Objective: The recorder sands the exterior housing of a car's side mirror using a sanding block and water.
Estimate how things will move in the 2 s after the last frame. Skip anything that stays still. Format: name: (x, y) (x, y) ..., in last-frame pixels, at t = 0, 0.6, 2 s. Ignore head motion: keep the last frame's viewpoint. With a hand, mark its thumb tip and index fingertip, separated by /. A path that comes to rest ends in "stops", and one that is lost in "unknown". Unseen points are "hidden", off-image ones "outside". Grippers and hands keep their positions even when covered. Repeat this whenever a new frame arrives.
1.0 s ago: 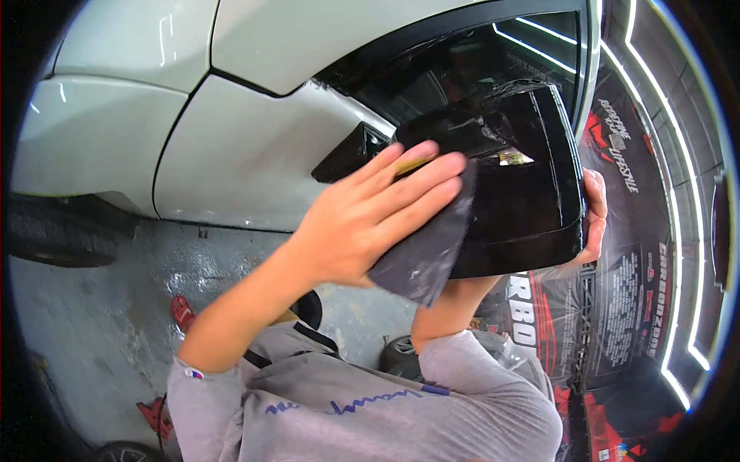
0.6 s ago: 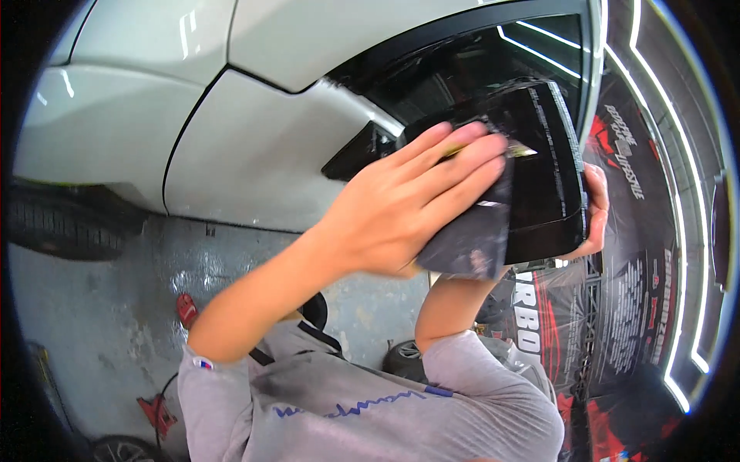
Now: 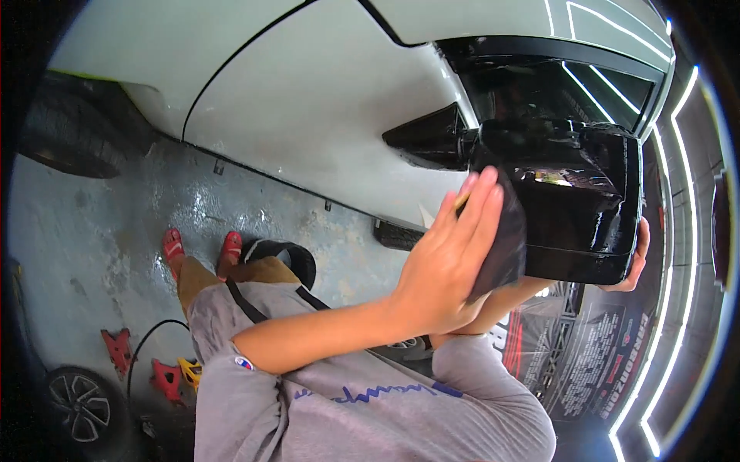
dark gray sanding sheet with yellow block: (503, 234) (518, 198) (487, 246)
left hand: (483, 262)/(496, 186) (522, 230)/(485, 153) (500, 278)/(479, 205)
right hand: (634, 265)/(643, 230) (632, 262)/(639, 222) (630, 225)/(638, 200)

